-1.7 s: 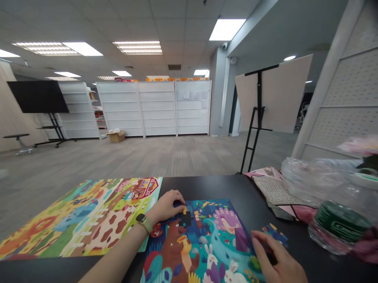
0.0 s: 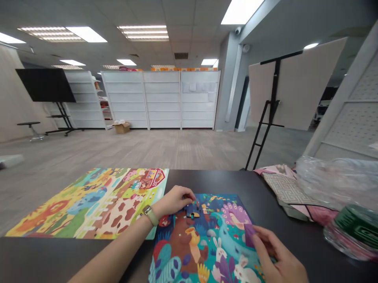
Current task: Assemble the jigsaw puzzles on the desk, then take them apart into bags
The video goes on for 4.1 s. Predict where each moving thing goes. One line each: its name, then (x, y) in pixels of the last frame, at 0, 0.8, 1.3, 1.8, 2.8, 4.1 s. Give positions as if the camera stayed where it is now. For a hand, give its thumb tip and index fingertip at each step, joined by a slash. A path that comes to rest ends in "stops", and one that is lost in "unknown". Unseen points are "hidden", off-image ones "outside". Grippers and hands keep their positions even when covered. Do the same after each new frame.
blue forest animal jigsaw puzzle: (206, 237) (206, 237) (206, 237) (206, 237) (206, 237) (202, 225)
dark blue puzzle piece with yellow marks: (193, 211) (187, 201) (190, 202) (188, 210) (189, 211) hidden
left hand: (193, 201)/(196, 203) (192, 211)/(196, 203) (192, 211)/(192, 203) (194, 217)/(194, 211) (191, 214)/(192, 210) outside
right hand: (255, 239)/(253, 232) (252, 238)/(248, 234) (252, 238)/(247, 234) (250, 239)/(246, 234) (251, 239)/(246, 234) (241, 243)/(244, 232)

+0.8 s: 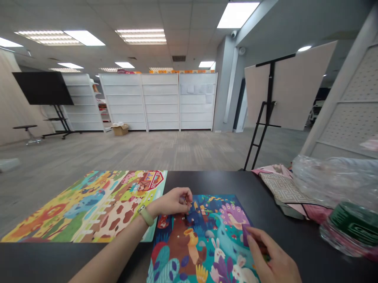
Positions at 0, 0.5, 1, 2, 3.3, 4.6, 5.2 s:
blue forest animal jigsaw puzzle: (204, 237) (204, 237) (204, 237) (204, 237) (201, 226) (236, 199) (202, 205)
farm jigsaw puzzle with cow: (125, 204) (125, 204) (125, 204) (125, 204) (125, 204) (132, 202) (135, 206)
dark blue puzzle piece with yellow marks: (185, 202) (188, 203) (186, 211) (187, 212) hidden hidden hidden
left hand: (189, 212)/(194, 204) (190, 212)/(190, 204) (192, 218)/(192, 213) (189, 215)/(190, 211) outside outside/(173, 248) outside/(173, 248)
right hand: (249, 238)/(245, 233) (248, 238)/(244, 233) (247, 238)/(244, 234) (247, 238)/(243, 234) (238, 243)/(242, 231) (250, 236)/(259, 228) (180, 255)/(191, 247)

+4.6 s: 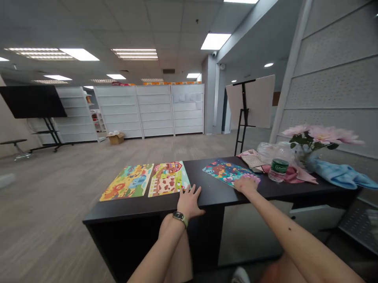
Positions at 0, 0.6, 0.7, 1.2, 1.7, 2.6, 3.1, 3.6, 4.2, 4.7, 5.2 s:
blue forest animal jigsaw puzzle: (229, 172) (210, 175) (211, 177) (213, 184) (212, 181) stops
farm jigsaw puzzle with cow: (168, 178) (170, 180) (171, 181) stops
clear plastic bag: (270, 153) (270, 153) (270, 153) (270, 153) (270, 153) (266, 149) (232, 160) (249, 223) (248, 245) (242, 222) (247, 242)
left hand: (207, 215)/(202, 188) (206, 213)/(203, 185) (205, 212)/(203, 188) (206, 210)/(206, 199) (236, 206)/(240, 196) (237, 199)/(235, 189) (235, 196)/(232, 188) (226, 184)/(227, 181) (237, 226)/(238, 219) (235, 210)/(231, 211) (253, 248)/(245, 237)
right hand: (237, 183)/(241, 180) (205, 191)/(210, 189) (205, 191)/(208, 191) (215, 200)/(212, 197) (237, 205)/(231, 200) (256, 149)/(261, 147) (244, 163)/(241, 162) (283, 240)/(281, 241) (289, 252)/(281, 248) (248, 252)/(247, 241) (249, 252)/(246, 255)

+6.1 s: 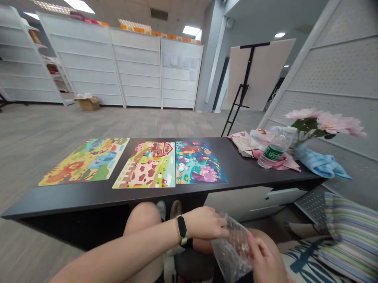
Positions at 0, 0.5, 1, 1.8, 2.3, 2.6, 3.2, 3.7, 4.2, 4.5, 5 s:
clear plastic bag: (232, 249) (210, 231) hidden hidden (220, 206) (222, 207) (221, 203) (222, 214) (210, 241) (210, 236) (216, 224)
orange-backed puzzle corner section: hidden hidden hidden (221, 183) (218, 180) (216, 180) (214, 177) (234, 181) (213, 231) hidden hidden
left hand: (222, 235)/(220, 235) (222, 215)/(217, 217) (222, 208)/(217, 211) (215, 215)/(224, 219) (210, 200)/(212, 200) (214, 201)/(217, 199) (212, 205)/(207, 185) (213, 206)/(216, 201) (204, 207)/(204, 204) (196, 201)/(196, 201) (200, 201)/(199, 201)
right hand: (248, 237)/(252, 255) (218, 224)/(216, 209) (203, 213)/(198, 202) (227, 190)/(220, 185) (222, 186)/(215, 181) (221, 184)/(213, 181) (223, 178)/(217, 178) (239, 181)/(233, 179) (223, 228)/(215, 216) (200, 195)/(194, 183) (203, 186)/(194, 182)

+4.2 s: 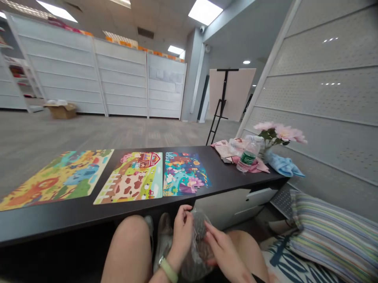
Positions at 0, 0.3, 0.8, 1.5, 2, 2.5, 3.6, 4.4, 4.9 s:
clear plastic bag: (198, 245) (197, 240) (203, 227) (202, 226) (199, 245) (198, 257) (196, 259) (192, 245) (192, 235)
large orange-backed puzzle section: hidden (179, 188) (179, 187) (186, 170) (208, 240) hidden hidden hidden hidden
small orange-backed puzzle section: hidden hidden hidden hidden hidden hidden (199, 191) (193, 186) (211, 170)
left hand: (192, 211)/(191, 209) (184, 207)/(184, 207) (188, 207)/(187, 207) (188, 206)/(187, 207) (192, 214)/(191, 214) (194, 218)/(195, 221) (195, 248)/(198, 247) (191, 218)/(193, 224) (192, 211)/(194, 217)
right hand: (209, 230)/(202, 220) (187, 201)/(181, 189) (190, 192)/(181, 189) (196, 173)/(191, 174) (215, 236)/(209, 237) (187, 250)/(183, 252) (193, 197)/(192, 188) (193, 187)/(195, 189) (213, 174)/(210, 185)

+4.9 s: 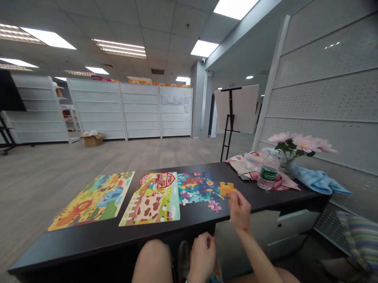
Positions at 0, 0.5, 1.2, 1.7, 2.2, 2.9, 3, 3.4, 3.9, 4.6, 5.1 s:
clear plastic bag: (216, 269) outside outside (228, 276) (240, 185) (226, 187) (227, 188) (235, 174) (234, 182) stops
small orange-backed puzzle section: (227, 189) (216, 263) hidden hidden hidden hidden hidden hidden hidden hidden hidden
left hand: (212, 238)/(215, 245) (216, 242)/(218, 253) (223, 256)/(223, 267) (240, 227)/(241, 234) (223, 174)/(219, 165) (224, 218)/(221, 196) (223, 216)/(221, 192) (221, 216)/(219, 197) (207, 183)/(207, 191) (221, 220)/(219, 205) (216, 214)/(219, 203)
right hand: (229, 194)/(227, 207) (222, 264)/(215, 272) (246, 270)/(238, 260) (230, 260)/(234, 271) (242, 163)/(242, 166) (248, 192)/(244, 199) (237, 203)/(235, 212) (232, 182)/(228, 173) (223, 197)/(219, 191) (229, 217)/(220, 205) (233, 215)/(220, 206)

